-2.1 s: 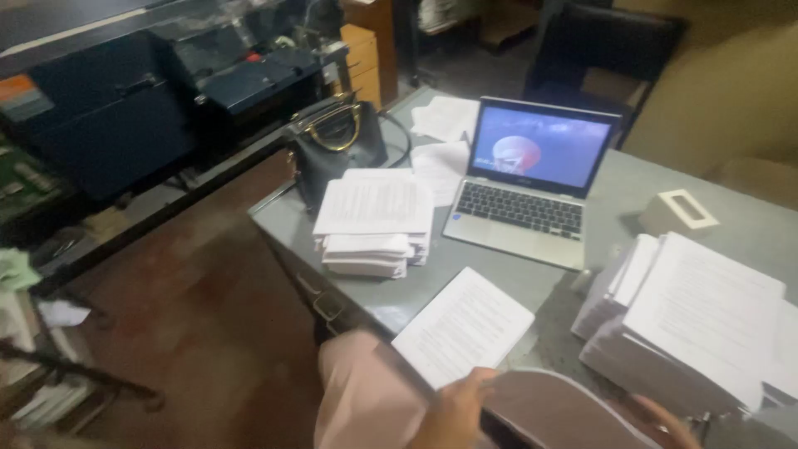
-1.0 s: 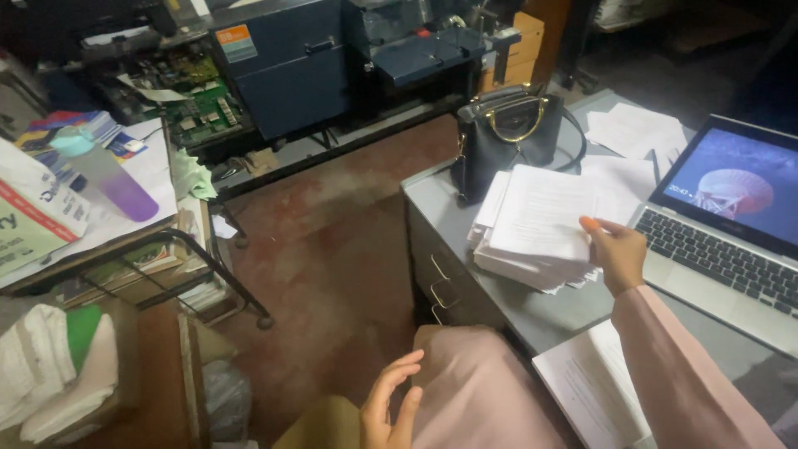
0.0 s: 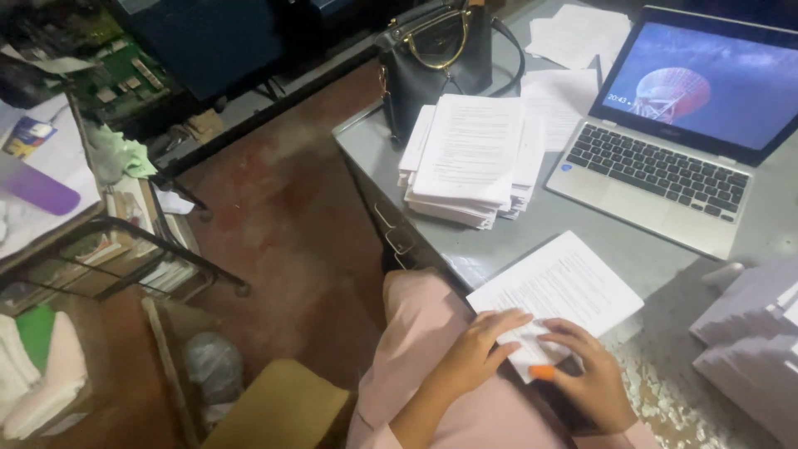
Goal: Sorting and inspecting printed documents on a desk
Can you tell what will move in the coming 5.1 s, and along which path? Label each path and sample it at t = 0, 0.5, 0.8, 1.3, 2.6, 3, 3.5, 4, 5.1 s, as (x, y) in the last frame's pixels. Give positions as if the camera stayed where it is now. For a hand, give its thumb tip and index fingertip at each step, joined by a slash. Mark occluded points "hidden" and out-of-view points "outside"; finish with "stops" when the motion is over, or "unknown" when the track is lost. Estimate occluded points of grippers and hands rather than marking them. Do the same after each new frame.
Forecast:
left hand: (518, 343)/(530, 317) (504, 332)/(519, 308) (509, 330)/(518, 306) (508, 345)/(518, 301) (511, 334)/(523, 310) (505, 332)/(526, 314) (508, 324)/(515, 313) (510, 323)/(520, 314) (510, 345)/(525, 316)
right hand: (533, 373)/(537, 342) (530, 369)/(545, 342) (535, 377)/(541, 348) (528, 358)/(549, 355) (530, 352)/(536, 335) (552, 371)/(564, 352) (554, 370)/(554, 343) (531, 375)/(538, 344) (534, 342)/(541, 328)

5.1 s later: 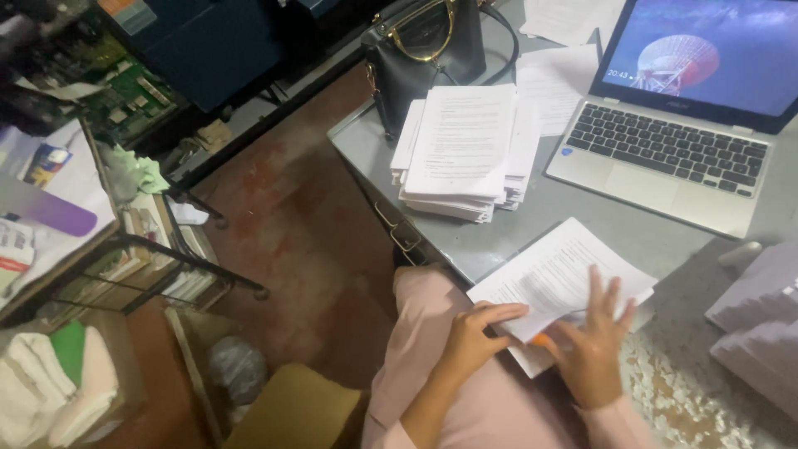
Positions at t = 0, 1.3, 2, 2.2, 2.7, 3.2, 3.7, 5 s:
left hand: (510, 339)/(523, 308) (513, 319)/(524, 308) (494, 322)/(521, 302) (504, 313)/(490, 329) (498, 319)/(522, 304) (493, 321)/(520, 302) (496, 323)/(523, 303) (508, 313)/(517, 302)
right hand: (534, 335)/(541, 320) (533, 362)/(539, 338) (551, 349)/(548, 334) (542, 361)/(534, 335) (544, 373)/(549, 348) (546, 357)/(545, 336) (535, 365)/(542, 340) (528, 365)/(538, 330)

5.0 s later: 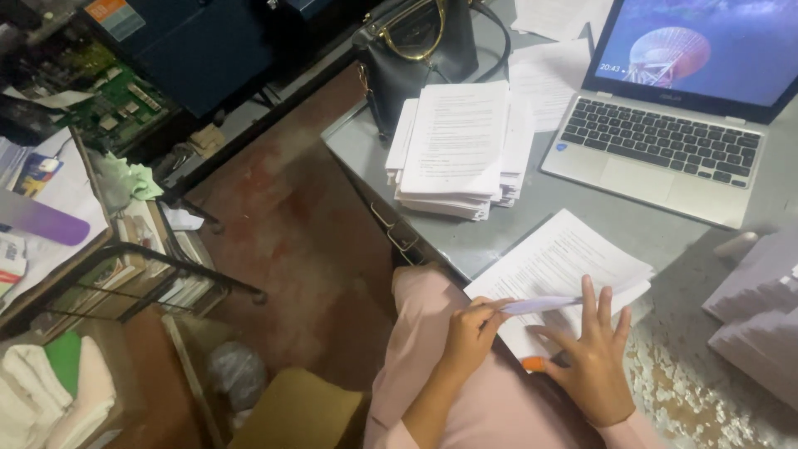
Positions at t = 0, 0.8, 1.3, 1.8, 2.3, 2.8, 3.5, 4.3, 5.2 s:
sheaf of printed pages: (559, 266) (558, 272) (560, 266) (557, 268) (556, 266) (555, 272) (553, 270) (586, 362) (752, 440)
left hand: (505, 312)/(513, 301) (514, 335)/(523, 305) (502, 319)/(520, 302) (518, 327)/(521, 304) (502, 320)/(517, 301) (523, 342)/(519, 302) (509, 336)/(526, 308) (539, 363)/(474, 289) (636, 388)/(634, 370)
right hand: (527, 363)/(536, 328) (531, 332)/(541, 324) (539, 369)/(550, 341) (527, 360)/(548, 342) (543, 343)/(544, 329) (526, 329)/(540, 311) (508, 348)/(524, 305) (686, 395)/(673, 361) unknown

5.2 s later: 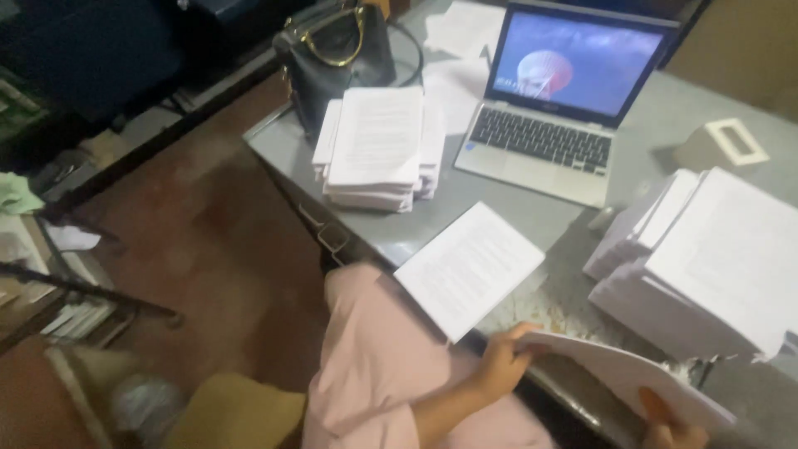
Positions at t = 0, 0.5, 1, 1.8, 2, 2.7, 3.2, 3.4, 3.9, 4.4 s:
sheaf of printed pages: (630, 380) (492, 254) (386, 128) (386, 138) stops
sheaf of printed pages: (470, 269) (470, 269) (470, 269) (470, 269) (472, 281) (478, 280) (486, 274) (486, 269) stops
left hand: (546, 354)/(544, 339) (384, 308)/(396, 291) (328, 303)/(344, 293) (427, 337)/(426, 335) (434, 332)/(399, 313) (456, 325)/(442, 309) (440, 314)/(456, 299) (446, 310)/(464, 298) (438, 320)/(454, 282) (464, 360)/(451, 280)

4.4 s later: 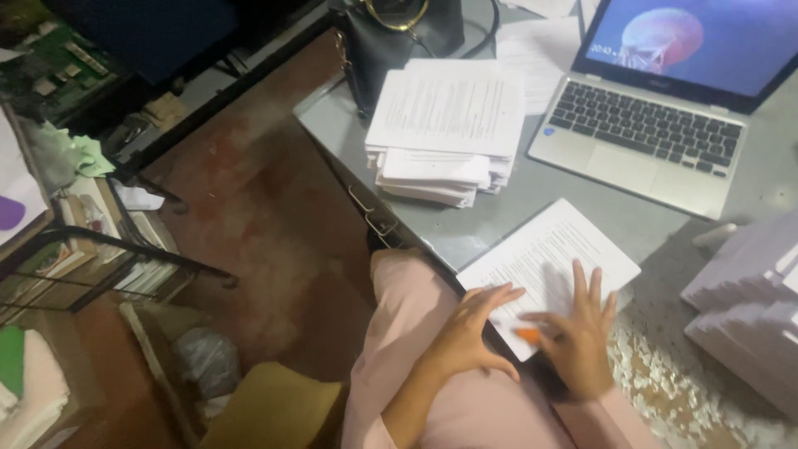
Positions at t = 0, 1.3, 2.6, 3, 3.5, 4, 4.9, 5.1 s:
sheaf of printed pages: (549, 271) (549, 270) (554, 261) (551, 258) stops
left hand: (517, 376)/(509, 286) (514, 335)/(509, 284) (511, 333)/(508, 277) (514, 332)/(507, 275) (513, 329)/(507, 277) (499, 317)/(511, 279) (495, 314)/(512, 282) (507, 313)/(510, 277)
right hand: (520, 336)/(524, 317) (532, 326)/(534, 323) (527, 322)/(537, 311) (531, 317)/(538, 306) (534, 320)/(541, 309) (533, 331)/(543, 313) (550, 325)/(553, 311) (546, 348)/(561, 326)

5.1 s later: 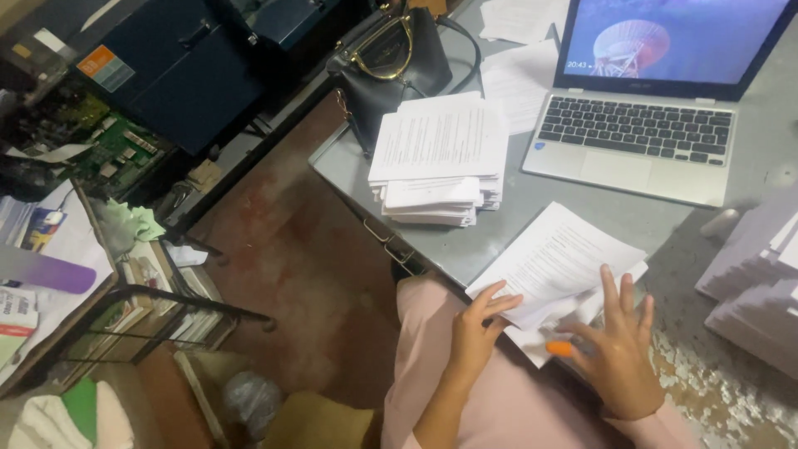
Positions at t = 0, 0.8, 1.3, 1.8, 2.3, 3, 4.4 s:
left hand: (510, 321)/(507, 286) (515, 320)/(508, 319) (519, 330)/(521, 301) (513, 317)/(519, 299) (521, 345)/(521, 299) (501, 320)/(516, 297) (491, 327)/(520, 298)
right hand: (552, 352)/(563, 330) (532, 334)/(537, 320) (532, 331)/(544, 321) (545, 362)/(548, 339) (542, 324)/(543, 317) (535, 345)/(543, 315) (585, 319)/(622, 285)

